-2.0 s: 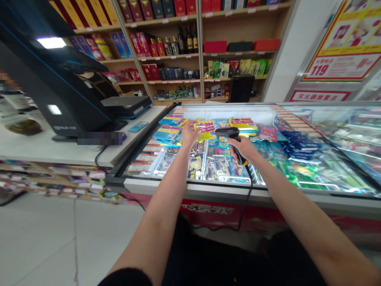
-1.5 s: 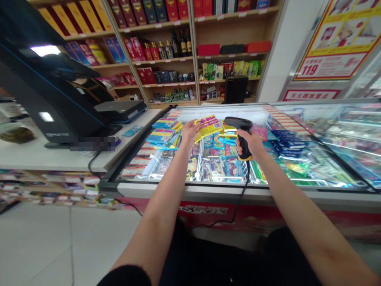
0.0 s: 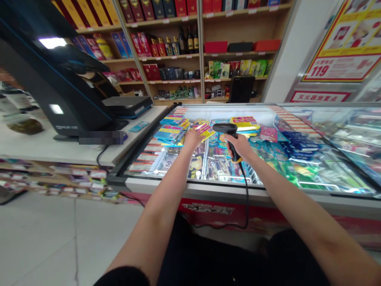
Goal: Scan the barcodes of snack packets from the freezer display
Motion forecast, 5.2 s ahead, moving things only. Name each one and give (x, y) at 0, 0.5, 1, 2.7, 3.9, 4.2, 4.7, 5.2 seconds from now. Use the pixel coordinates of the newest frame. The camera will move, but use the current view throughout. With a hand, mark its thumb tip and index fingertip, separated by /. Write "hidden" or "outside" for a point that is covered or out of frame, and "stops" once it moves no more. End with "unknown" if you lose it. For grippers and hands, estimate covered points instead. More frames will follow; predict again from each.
black and yellow barcode scanner: (230, 138) (230, 139) (232, 140) (238, 140) (273, 128) (243, 129) (231, 136) (231, 138)
yellow and pink snack packet: (203, 131) (206, 132) (208, 131) hidden (247, 119) stops
right hand: (223, 136)/(230, 143) (223, 138)/(230, 146) (224, 138)/(231, 146) (230, 139)/(236, 148) (269, 126)/(265, 131) (238, 128)/(240, 134) (224, 135)/(229, 141) (224, 136)/(230, 143)

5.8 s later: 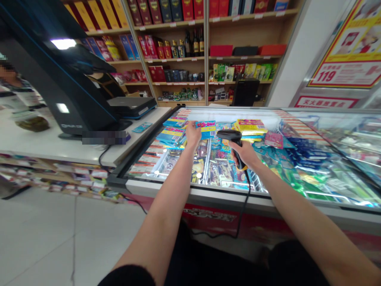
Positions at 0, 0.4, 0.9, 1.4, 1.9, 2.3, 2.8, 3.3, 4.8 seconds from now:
black and yellow barcode scanner: (234, 144) (234, 145) (235, 145) (262, 147) (281, 145) (285, 131) (263, 127) (269, 122) (245, 136)
yellow and pink snack packet: (250, 124) (250, 124) (250, 124) (250, 124) (250, 124) (254, 125) (245, 125) (248, 119) (255, 117)
blue and pink snack packet: (205, 130) (205, 129) (205, 130) (223, 150) (245, 155) (245, 156) (245, 145) (248, 137) hidden
left hand: (199, 128)/(199, 123) (199, 129)/(198, 123) (198, 129)/(197, 123) (222, 144)/(218, 139) (252, 162)/(246, 130) (252, 169)/(247, 143) (255, 166)/(249, 134) (257, 155)/(250, 130) unknown
right hand: (228, 143)/(234, 154) (228, 144)/(234, 155) (229, 145)/(235, 155) (256, 145)/(256, 151) (275, 141)/(274, 147) (278, 127)/(281, 133) (255, 124)/(259, 131) (262, 120)/(265, 126) (240, 132)/(242, 139)

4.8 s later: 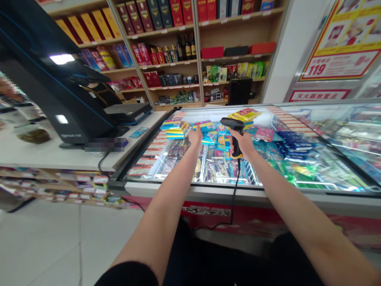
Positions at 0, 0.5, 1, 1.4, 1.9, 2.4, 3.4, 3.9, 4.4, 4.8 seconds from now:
black and yellow barcode scanner: (235, 133) (222, 138) (218, 129) (236, 133) (233, 137) (232, 138) (238, 137) (241, 137) (266, 141) (252, 148)
blue and pink snack packet: hidden hidden (196, 122) (197, 119) (205, 123) (205, 123) (207, 123) (209, 125) (241, 138) (236, 144)
right hand: (229, 130)/(233, 137) (215, 139)/(219, 139) (213, 130)/(217, 129) (229, 131)/(235, 135) (226, 137)/(232, 141) (225, 139)/(231, 142) (230, 136)/(237, 143) (235, 136)/(240, 143) (255, 138)/(260, 143) (243, 144)/(249, 149)

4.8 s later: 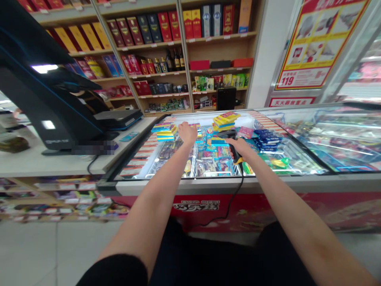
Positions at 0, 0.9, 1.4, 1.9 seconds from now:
black and yellow barcode scanner: (232, 143) (212, 142) (218, 141) (223, 141)
blue and pink snack packet: (194, 127) (188, 134) (193, 134) (197, 132)
left hand: (194, 126)/(188, 125) (186, 139)/(181, 136) (192, 140)/(186, 138) (196, 137)/(189, 135)
right hand: (225, 140)/(229, 144) (206, 141)/(209, 143) (210, 143)/(215, 144) (216, 142)/(220, 144)

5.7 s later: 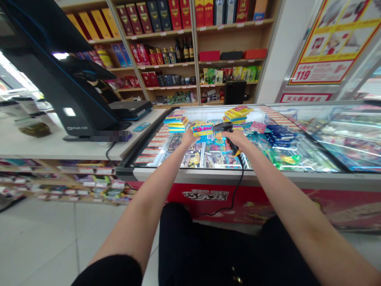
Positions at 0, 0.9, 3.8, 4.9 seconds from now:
left hand: (200, 140)/(195, 135) (201, 132)/(197, 131) (201, 138)/(196, 136) (198, 133)/(195, 129)

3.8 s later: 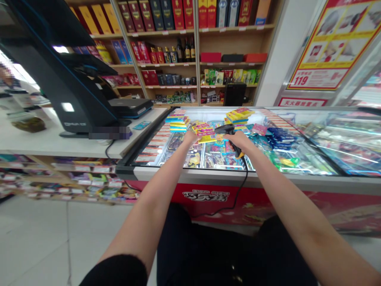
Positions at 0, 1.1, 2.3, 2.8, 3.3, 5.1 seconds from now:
black and yellow barcode scanner: (230, 137) (231, 136) (270, 132) (263, 132) (244, 133) (230, 136)
yellow and pink snack packet: (205, 133) (205, 130) (246, 123) (240, 125) stops
left hand: (202, 138)/(198, 136) (200, 133)/(196, 130) (235, 129)/(229, 128) (219, 125)/(212, 124) (207, 137)/(205, 129) (200, 134)/(197, 130)
right hand: (223, 137)/(227, 140) (225, 137)/(229, 141) (258, 130)/(266, 135) (254, 131)/(261, 135) (238, 133)/(243, 136) (223, 138)/(229, 142)

